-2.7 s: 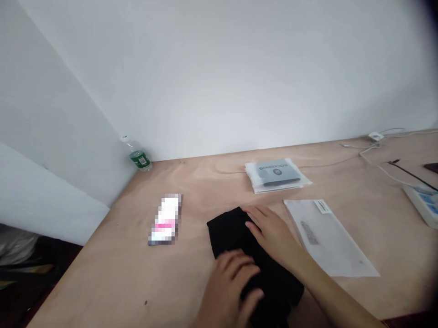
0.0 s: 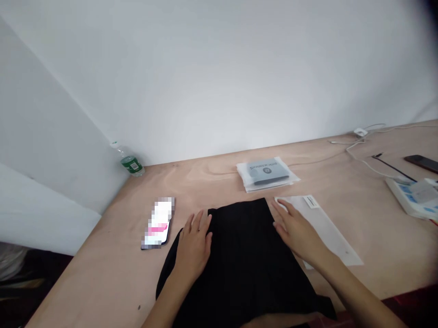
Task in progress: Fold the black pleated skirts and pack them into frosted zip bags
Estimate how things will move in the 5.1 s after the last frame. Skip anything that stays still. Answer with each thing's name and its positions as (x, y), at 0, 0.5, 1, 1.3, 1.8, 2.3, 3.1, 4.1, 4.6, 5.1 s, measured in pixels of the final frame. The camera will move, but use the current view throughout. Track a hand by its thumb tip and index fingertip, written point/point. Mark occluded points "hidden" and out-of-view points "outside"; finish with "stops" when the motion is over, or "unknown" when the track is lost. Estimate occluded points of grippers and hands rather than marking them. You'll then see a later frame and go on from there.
black fabric garment: hidden hidden hidden hidden (260, 234) (251, 294) (214, 265) (240, 252) (210, 232) (226, 246)
frosted ROCKBROS zip bag: (268, 171) (268, 171) (268, 171) (266, 171) (259, 234) (254, 290) (213, 264) (238, 252) (305, 219) (319, 226)
left hand: (210, 230)/(212, 214) (226, 236)/(219, 216) (246, 256)/(237, 225) (261, 287)/(253, 242) (197, 232)/(202, 223) (229, 234)/(224, 249) (186, 221)/(185, 232) (232, 253)/(232, 241) (205, 239)/(204, 228) (217, 254)/(234, 248)
right hand: (277, 220)/(271, 200) (251, 255)/(252, 226) (268, 187)/(265, 189) (268, 182)/(265, 184) (275, 212)/(268, 211) (238, 229)/(242, 238) (255, 234)/(260, 244) (257, 231)/(248, 232) (321, 200)/(314, 206) (295, 227)/(297, 214)

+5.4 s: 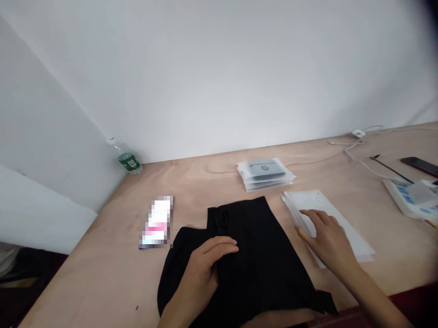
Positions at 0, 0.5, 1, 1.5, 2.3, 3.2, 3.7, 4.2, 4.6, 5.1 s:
black fabric garment: (229, 248) (250, 258) (246, 262) (236, 265) (239, 255) (240, 261) (235, 266) (238, 267) (236, 267) (236, 263)
left hand: (221, 255)/(242, 251) (251, 271)/(245, 235) (221, 278)/(223, 253) unknown
right hand: (295, 226)/(296, 214) (260, 248)/(254, 233) (279, 244)/(277, 226) (286, 235)/(283, 219) (270, 209)/(269, 198) (302, 256)/(300, 260) (255, 270)/(249, 244) (242, 263)/(240, 235) (234, 217)/(235, 203) (249, 209)/(261, 196)

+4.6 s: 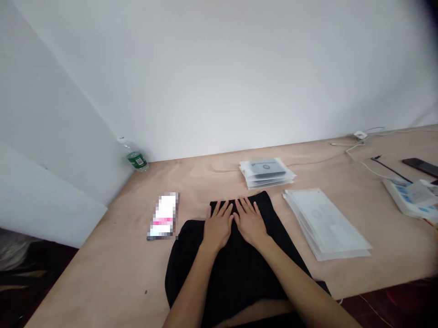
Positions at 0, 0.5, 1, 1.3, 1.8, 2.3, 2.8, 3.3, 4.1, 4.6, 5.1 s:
black fabric garment: hidden hidden hidden hidden (247, 271) (251, 278) (236, 244) (248, 226) (218, 210) (234, 232) (253, 241)
frosted ROCKBROS zip bag: (266, 169) (266, 169) (266, 169) (265, 168) (247, 265) (252, 272) (236, 240) (246, 222) (324, 192) (328, 215) (328, 215)
left hand: (232, 216)/(233, 204) (223, 216)/(221, 202) (266, 270)/(259, 231) (264, 262)/(257, 228) (221, 211)/(222, 214) (228, 215)/(226, 231) (197, 208)/(201, 216) (216, 220)/(214, 216) (208, 219)/(207, 207) (223, 240)/(242, 234) (257, 257)/(248, 220)
right hand: (236, 212)/(237, 199) (251, 205)/(262, 193) (260, 180)/(258, 182) (263, 175)/(261, 176) (269, 244)/(276, 244) (238, 222)/(246, 235) (270, 213)/(267, 221) (258, 222)/(254, 213) (340, 182)/(328, 181) (307, 200)/(308, 194) (257, 228)/(256, 216)

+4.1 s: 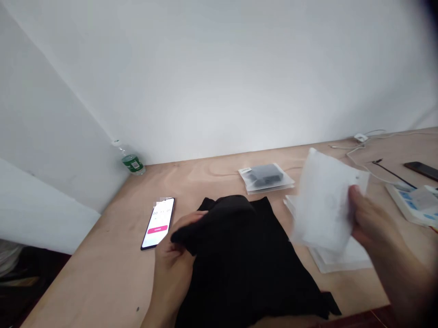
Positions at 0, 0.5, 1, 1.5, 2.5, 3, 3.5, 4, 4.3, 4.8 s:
black fabric garment: (216, 224) (232, 247) (254, 257) (244, 265) (241, 269) (241, 266) (240, 265) (241, 260) (241, 260) (238, 259)
frosted ROCKBROS zip bag: (328, 202) (335, 230) stops
left hand: (204, 234)/(203, 221) (221, 256)/(241, 251) (258, 276)/(248, 235) (202, 250)/(196, 233) (193, 253)/(201, 240) (215, 236)/(224, 224) (212, 232)/(220, 218) (215, 213)/(210, 206) (214, 210)/(211, 204) (201, 231)/(199, 227)
right hand: (345, 190)/(331, 189) (310, 209)/(310, 202) (258, 243)/(257, 227) (275, 240)/(272, 221) (284, 234)/(273, 220) (276, 229)/(269, 217) (294, 236)/(273, 225) (269, 210)/(269, 202) (272, 207)/(270, 198) (283, 229)/(283, 225)

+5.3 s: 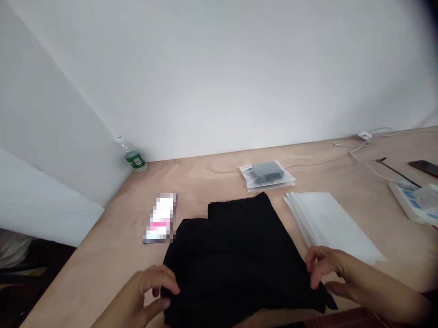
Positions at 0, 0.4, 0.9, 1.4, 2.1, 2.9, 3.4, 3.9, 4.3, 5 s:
black fabric garment: (236, 260) (233, 265) (233, 271) (235, 272) (232, 262) (197, 292) stops
black fabric garment: hidden hidden hidden hidden (265, 173) (265, 174) (245, 273) (241, 269) (225, 234) (244, 262)
frosted zip bag with white label: (266, 173) (266, 173) (266, 173) (266, 173) (266, 173) (266, 174) (250, 273) (245, 268) (226, 231) (241, 262)
left hand: (168, 290)/(175, 287) (175, 297)/(176, 273) (195, 273)/(193, 246) (226, 254)/(216, 225) (223, 217)/(218, 203) (225, 219)/(216, 205) (221, 210)/(225, 213) (220, 213)/(217, 226) (189, 212)/(194, 219) (230, 250)/(228, 233)
right hand: (328, 278)/(317, 280) (277, 259)/(269, 240) (257, 261)/(258, 227) (243, 248)/(246, 219) (246, 207)/(260, 194) (271, 173)/(269, 174) (259, 238)/(262, 242) (242, 224)/(255, 237) (265, 218)/(260, 222) (254, 233)/(248, 228)

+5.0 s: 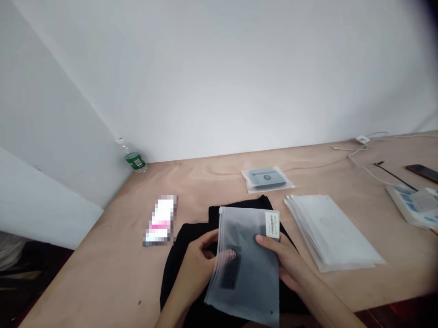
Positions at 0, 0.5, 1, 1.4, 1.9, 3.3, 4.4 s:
black fabric garment: (248, 264) (224, 228) (223, 247) (244, 249) (254, 254) (247, 260) (245, 256)
frosted zip bag with white label: (245, 264) (275, 244) (330, 229) (343, 229) stops
left hand: (234, 252)/(231, 235) (215, 241)/(209, 230) (204, 257)/(214, 251) (240, 263)/(265, 261) (238, 259)/(228, 237) (216, 232)/(224, 231) (216, 209)/(211, 205)
right hand: (258, 236)/(251, 231) (305, 218)/(296, 220) (336, 199)/(340, 203) (277, 237)/(267, 224) (268, 242)/(262, 229) (288, 226)/(276, 214) (272, 207)/(278, 215)

